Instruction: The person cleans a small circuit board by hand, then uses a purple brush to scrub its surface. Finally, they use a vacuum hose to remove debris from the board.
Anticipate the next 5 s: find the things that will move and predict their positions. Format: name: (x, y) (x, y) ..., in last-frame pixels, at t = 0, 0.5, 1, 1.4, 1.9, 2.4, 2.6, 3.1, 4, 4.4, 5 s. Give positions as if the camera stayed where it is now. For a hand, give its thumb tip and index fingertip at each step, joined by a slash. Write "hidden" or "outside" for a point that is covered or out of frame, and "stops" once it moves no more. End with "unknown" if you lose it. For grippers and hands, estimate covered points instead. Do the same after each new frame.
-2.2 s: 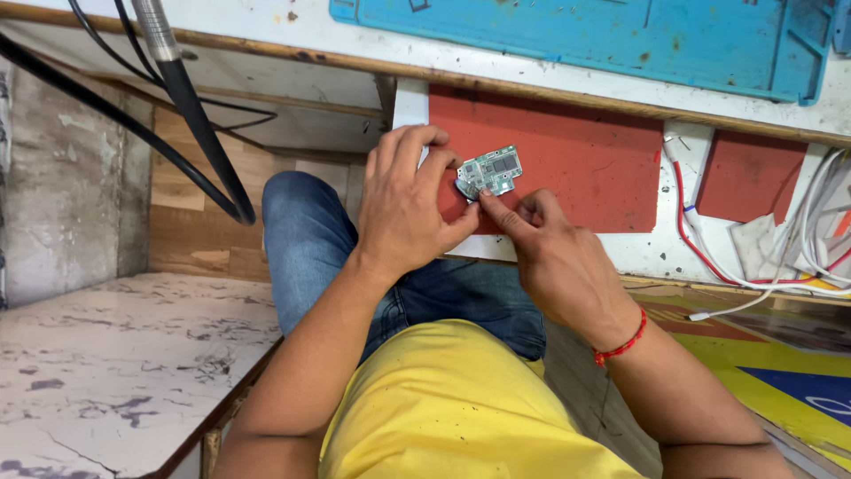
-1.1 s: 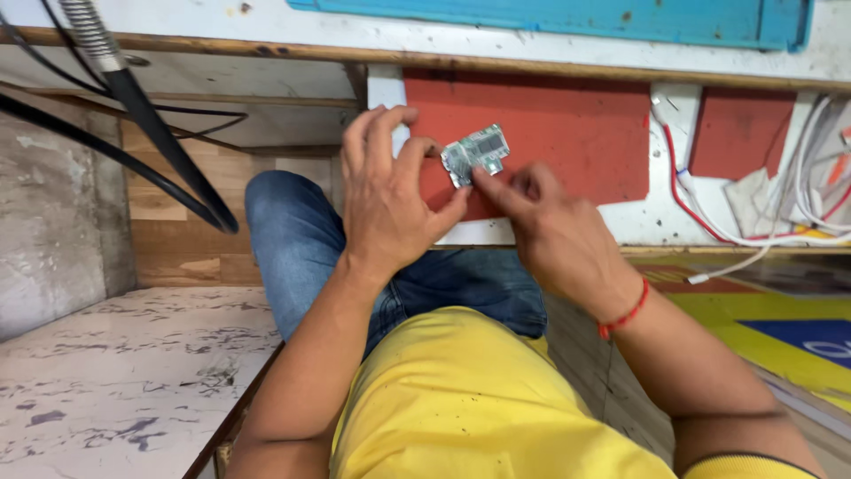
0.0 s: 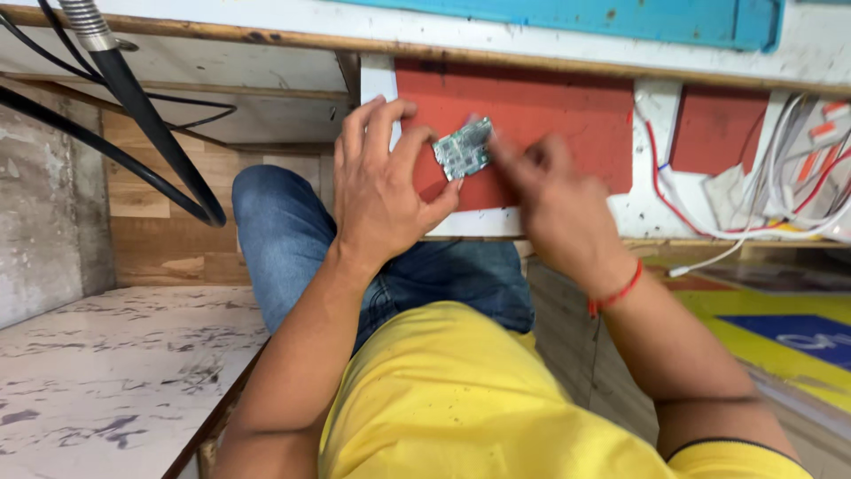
small green circuit board: (464, 149) (464, 146) (462, 132) (460, 145) (465, 143) (468, 139) (463, 158) (471, 139) (477, 138) (481, 134) (473, 140)
purple toothbrush: (484, 132) (479, 153) (453, 157) (476, 126) (472, 154) (485, 131) (487, 135) (481, 130) (500, 106) (464, 158) (495, 111)
right hand: (534, 194)/(497, 141) (523, 194)/(485, 152) (514, 204)/(468, 162) (527, 181)/(489, 135) (519, 197)/(484, 157) (532, 194)/(494, 142) (528, 183)/(499, 138) (533, 187)/(492, 137) (535, 161)/(507, 116) (519, 195)/(477, 157) (541, 171)/(507, 122)

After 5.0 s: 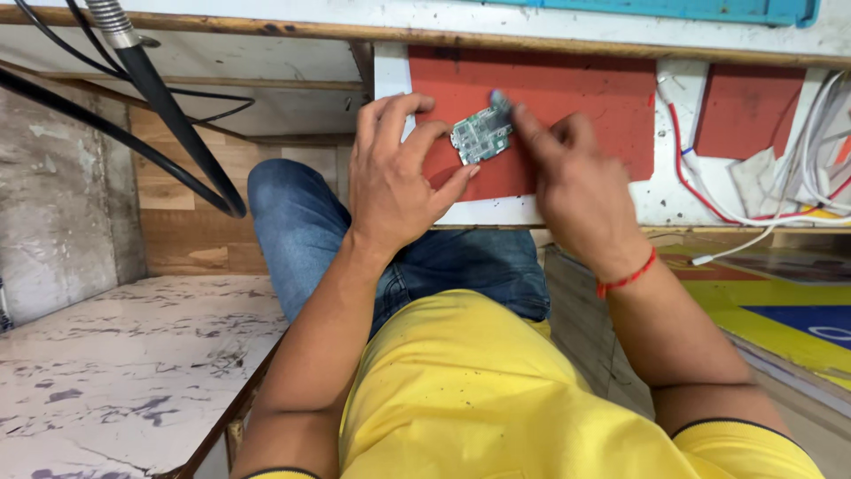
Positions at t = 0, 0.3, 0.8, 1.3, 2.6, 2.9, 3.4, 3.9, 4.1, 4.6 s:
small green circuit board: (483, 134) (484, 138) (486, 132) (483, 138) (492, 110) (488, 122) (495, 134) (495, 140) stops
purple toothbrush: (505, 106) (478, 154) (475, 148) (467, 160) (475, 150) (485, 141) (492, 138) (492, 152) (479, 163) (489, 160)
left hand: (470, 172)/(446, 135) (471, 171)/(448, 133) (470, 168)/(447, 130) (467, 177)/(436, 134) (479, 174)/(454, 107) (488, 165)/(462, 119) (483, 171)/(460, 117) (487, 175)/(452, 132) stops
right hand: (550, 166)/(517, 117) (534, 189)/(487, 147) (524, 180)/(486, 140) (519, 195)/(477, 156) (517, 188)/(488, 154) (530, 183)/(493, 142) (535, 182)/(502, 138) (534, 190)/(502, 152) stops

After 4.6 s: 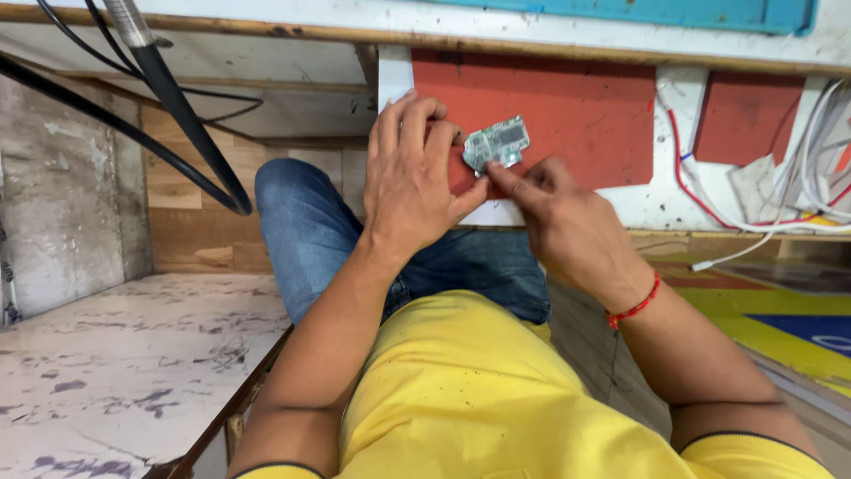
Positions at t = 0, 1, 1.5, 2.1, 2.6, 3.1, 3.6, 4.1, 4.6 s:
purple toothbrush: (484, 164) (491, 150) (508, 118) (499, 126) (495, 150) (500, 142) (487, 157) (490, 149) (491, 148)
right hand: (525, 194)/(491, 158) (528, 189)/(498, 149) (548, 172)/(518, 131) (555, 177)/(514, 135) (540, 194)/(505, 153) (543, 193)/(512, 147) (535, 199)/(500, 163) (532, 184)/(498, 148) (538, 187)/(503, 149)

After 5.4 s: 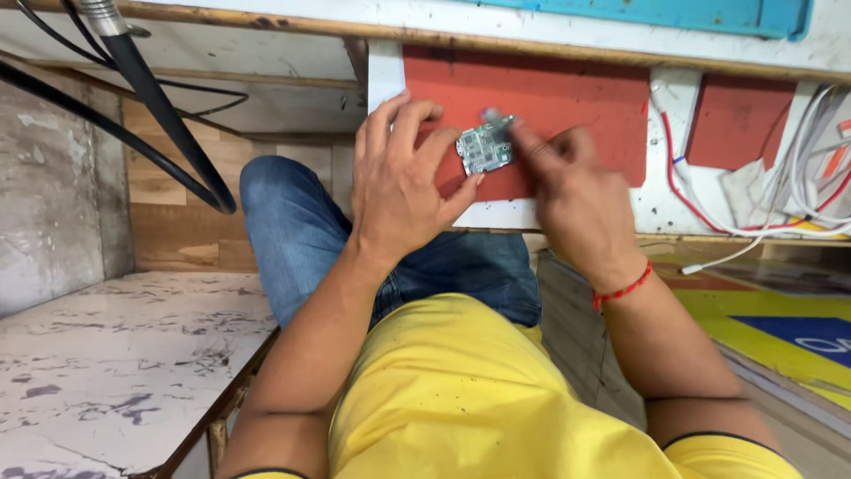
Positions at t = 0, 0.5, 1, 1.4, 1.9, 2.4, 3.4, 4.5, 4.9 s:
purple toothbrush: (501, 122) (513, 119) (512, 125) (478, 152) (492, 148) (503, 143) (519, 109) (447, 216) (449, 188)
left hand: (474, 177)/(455, 133) (475, 179)/(459, 132) (478, 176)/(462, 128) (474, 178)/(461, 129) (478, 175)/(463, 129) (480, 177)/(462, 130) (478, 177)/(460, 131) (457, 176)/(463, 214) (432, 208)/(446, 172)
right hand: (540, 177)/(515, 136) (548, 184)/(520, 127) (550, 183)/(521, 128) (520, 195)/(490, 154) (535, 192)/(499, 148) (540, 189)/(511, 147) (545, 166)/(523, 122) (488, 167)/(465, 107) (508, 164)/(490, 129)

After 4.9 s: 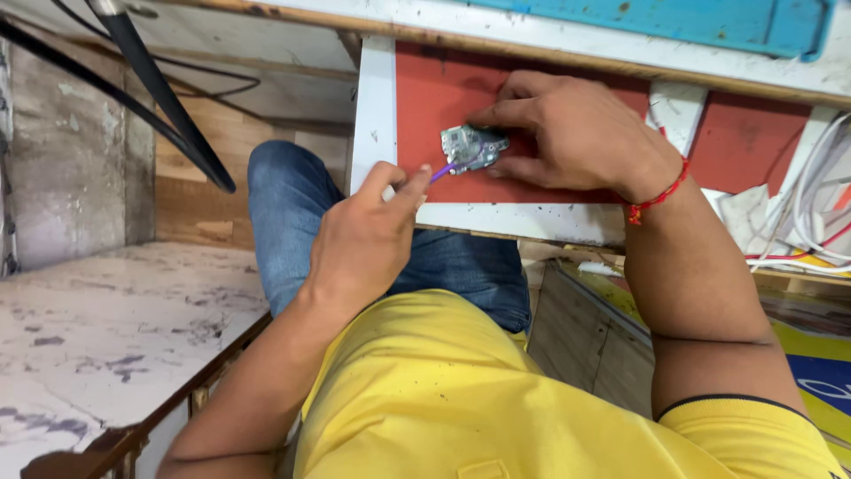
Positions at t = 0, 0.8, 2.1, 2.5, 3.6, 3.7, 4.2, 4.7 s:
small green circuit board: (473, 146) (469, 146) (467, 141) (464, 138) (463, 139) (464, 136) (461, 139) (457, 137)
purple toothbrush: (433, 177) (438, 181) (427, 166) (416, 155) (429, 170) (421, 155) (423, 175) (431, 176)
left hand: (415, 195)/(431, 161) (407, 196)/(429, 171) (401, 192)/(419, 168) (400, 186)/(414, 161) (400, 189)/(416, 171) (395, 184)/(412, 164) (397, 188)/(413, 167) (405, 195)/(419, 174)
right hand: (496, 158)/(480, 121) (487, 161)/(485, 120) (485, 161)/(476, 121) (480, 164)/(476, 110) (499, 150)/(481, 112) (495, 162)/(476, 111) (492, 157)/(475, 113) (489, 156)/(470, 112)

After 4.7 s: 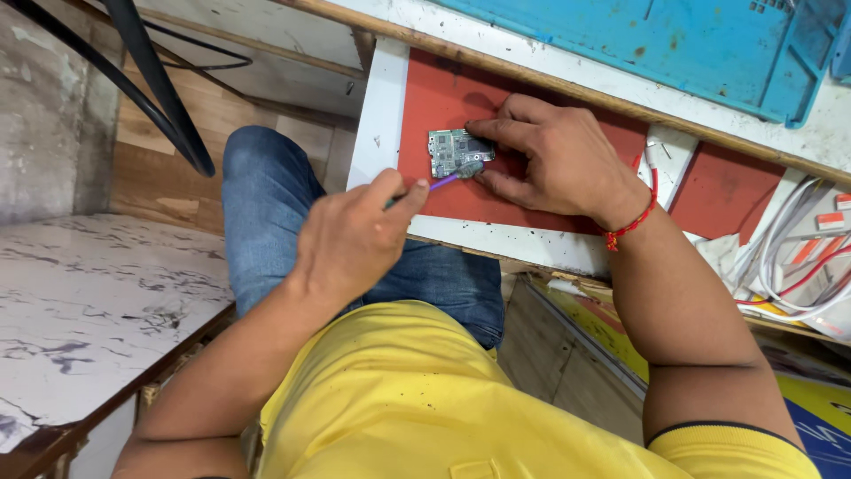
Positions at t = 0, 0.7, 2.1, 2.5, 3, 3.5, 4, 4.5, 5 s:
purple toothbrush: (431, 188) (429, 181) (419, 181) (426, 186) (426, 192) (412, 168) (413, 152) (410, 151) (429, 163)
left hand: (402, 203)/(419, 184) (396, 198)/(418, 182) (386, 197)/(415, 176) (389, 202)/(417, 182) (395, 200)/(415, 181) (387, 185)/(407, 171) (393, 183)/(410, 162) (390, 179)/(410, 161) (396, 189)/(415, 161)

